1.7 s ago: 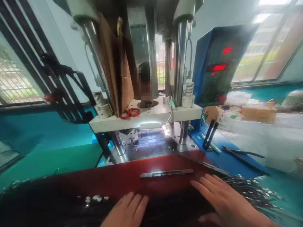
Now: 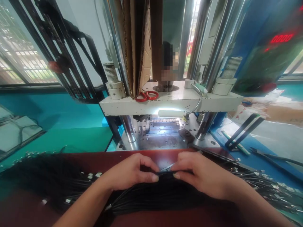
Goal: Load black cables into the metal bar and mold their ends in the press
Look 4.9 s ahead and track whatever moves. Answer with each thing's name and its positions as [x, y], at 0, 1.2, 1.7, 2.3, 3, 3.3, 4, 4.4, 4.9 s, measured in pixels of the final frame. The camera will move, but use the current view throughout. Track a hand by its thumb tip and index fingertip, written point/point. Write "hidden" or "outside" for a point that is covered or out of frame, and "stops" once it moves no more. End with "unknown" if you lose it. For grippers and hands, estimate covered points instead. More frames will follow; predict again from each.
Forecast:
handful of black cables: [165, 175] [165, 179] [164, 176] [163, 174] [165, 183] [165, 186] [184, 168] [217, 191] [209, 195]
left hand: [160, 180]/[161, 177] [159, 196]/[158, 180] [161, 189]/[157, 185] [160, 197]/[157, 179] [156, 193]/[156, 189] [161, 219]/[156, 193] [160, 197]/[148, 195] outside unknown
right hand: [178, 174]/[173, 178] [175, 187]/[177, 187] [176, 177]/[176, 180] [176, 173]/[181, 178] [176, 193]/[176, 191] [176, 190]/[177, 191] [237, 166]/[227, 163] [269, 192]/[274, 209] [212, 151]/[204, 135]

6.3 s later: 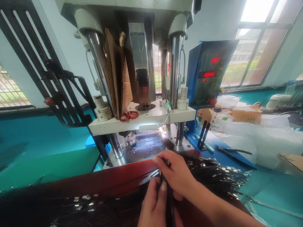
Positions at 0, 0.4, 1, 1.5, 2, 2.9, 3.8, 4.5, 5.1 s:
slotted metal bar: [154, 173] [154, 173] [154, 173] [154, 173] [154, 173] [154, 173] [158, 145] stops
handful of black cables: [168, 192] [166, 198] [158, 194] [159, 196] [160, 196] [149, 200] [152, 183] [146, 181] [153, 175]
single black cable: hidden hidden hidden [173, 182] [180, 188] hidden hidden hidden hidden
left hand: [168, 184]/[167, 181] [176, 212]/[175, 203] [167, 193]/[164, 186] [172, 205]/[171, 190] [171, 198]/[171, 195] [158, 190]/[156, 183] [159, 179]/[161, 179] [155, 165]/[155, 170] [160, 156]/[161, 162]
right hand: [155, 162]/[156, 166] [157, 169]/[158, 161] [166, 218]/[167, 213] [169, 190]/[171, 196] [172, 187]/[173, 196] [174, 172]/[172, 178] [169, 153]/[168, 156] [157, 147]/[160, 153] [162, 145]/[163, 155]

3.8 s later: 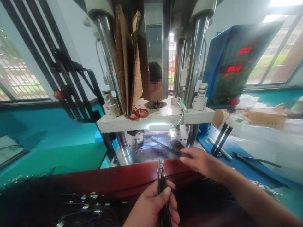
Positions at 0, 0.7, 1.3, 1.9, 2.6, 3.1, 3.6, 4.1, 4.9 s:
slotted metal bar: [170, 148] [169, 144] [170, 145] [160, 154] [156, 150] [158, 151] [156, 153] [154, 153] [157, 153]
handful of black cables: [163, 191] [156, 188] [163, 181] [161, 193] [162, 190] [159, 188] stops
left hand: [171, 188]/[173, 187] [167, 170]/[166, 176] [171, 160]/[172, 167] [171, 167]/[171, 173] [172, 170]/[170, 180] [165, 167]/[169, 166] [168, 168]/[168, 170] [167, 169]/[169, 172] [166, 167]/[167, 169]
right hand: [182, 158]/[181, 161] [168, 149]/[171, 156] [174, 148]/[174, 159] [169, 154]/[172, 164] [167, 156]/[167, 166] [169, 154]/[168, 163] [168, 156]/[167, 166] [167, 157]/[162, 164] [169, 156]/[171, 167]

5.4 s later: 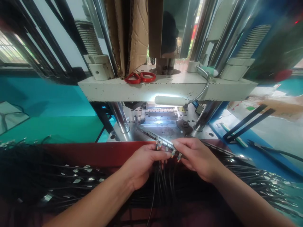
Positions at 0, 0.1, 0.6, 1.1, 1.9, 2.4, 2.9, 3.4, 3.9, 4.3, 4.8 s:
slotted metal bar: [161, 140] [161, 141] [161, 144] [160, 146] [162, 144] [162, 145] [161, 143] [171, 137] [170, 139] [168, 141] [174, 139]
handful of black cables: [162, 175] [162, 175] [162, 177] [162, 177] [162, 178] [163, 178] [162, 180] [168, 178] stops
left hand: [172, 155]/[170, 154] [171, 157]/[170, 155] [173, 156]/[170, 157] [171, 159]/[170, 158] [170, 154]/[170, 158] [173, 153]/[171, 160] [171, 151]/[169, 156] [172, 154]/[175, 151] [174, 149]/[173, 152] [174, 150]/[172, 156] [170, 146]/[173, 148]
right hand: [173, 141]/[175, 155] [173, 142]/[172, 154] [172, 144]/[163, 147] [171, 146]/[162, 146] [172, 145]/[167, 153] [172, 145]/[165, 147] [173, 142]/[167, 149] [184, 141]/[179, 146] [184, 143]/[175, 144] [182, 146]/[173, 145] [186, 142]/[179, 147]

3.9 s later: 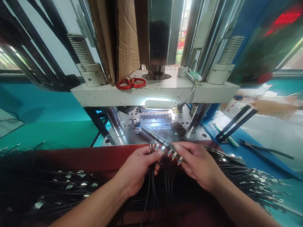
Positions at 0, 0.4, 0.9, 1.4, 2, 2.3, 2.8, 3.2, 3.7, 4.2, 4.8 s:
slotted metal bar: [162, 141] [160, 144] [166, 141] [164, 143] [160, 147] [159, 149] [166, 143] [166, 143] [163, 146] [161, 146] [161, 148]
left hand: [165, 151]/[165, 154] [166, 151]/[164, 158] [161, 148]/[165, 150] [162, 150]/[165, 151] [162, 154]/[161, 155] [161, 155]/[160, 156] [159, 148]/[160, 151] [158, 148]/[161, 148] [159, 151]/[157, 153] [159, 151]/[157, 154] [158, 149]/[157, 154]
right hand: [175, 145]/[168, 147] [173, 148]/[166, 147] [177, 144]/[172, 149] [177, 145]/[170, 147] [174, 149]/[167, 148] [173, 152]/[166, 151] [177, 147]/[171, 148] [178, 146]/[171, 147] [176, 150]/[168, 151] [173, 151]/[167, 151] [172, 152]/[166, 152]

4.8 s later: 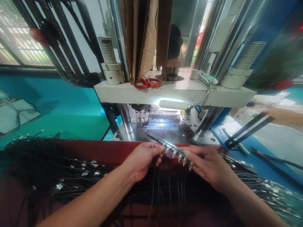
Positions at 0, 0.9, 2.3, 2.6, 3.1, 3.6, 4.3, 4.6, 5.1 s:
handful of black cables: [167, 179] [170, 177] [168, 176] [168, 175] [168, 175] [168, 175] [171, 176] [172, 179] [174, 179]
left hand: [167, 147]/[166, 152] [161, 141]/[158, 142] [169, 150]/[169, 153] [170, 152]/[170, 155] [170, 151]/[171, 154] [170, 151]/[169, 154] [168, 154]/[158, 157] [170, 160]/[164, 164] [170, 164]/[166, 169]

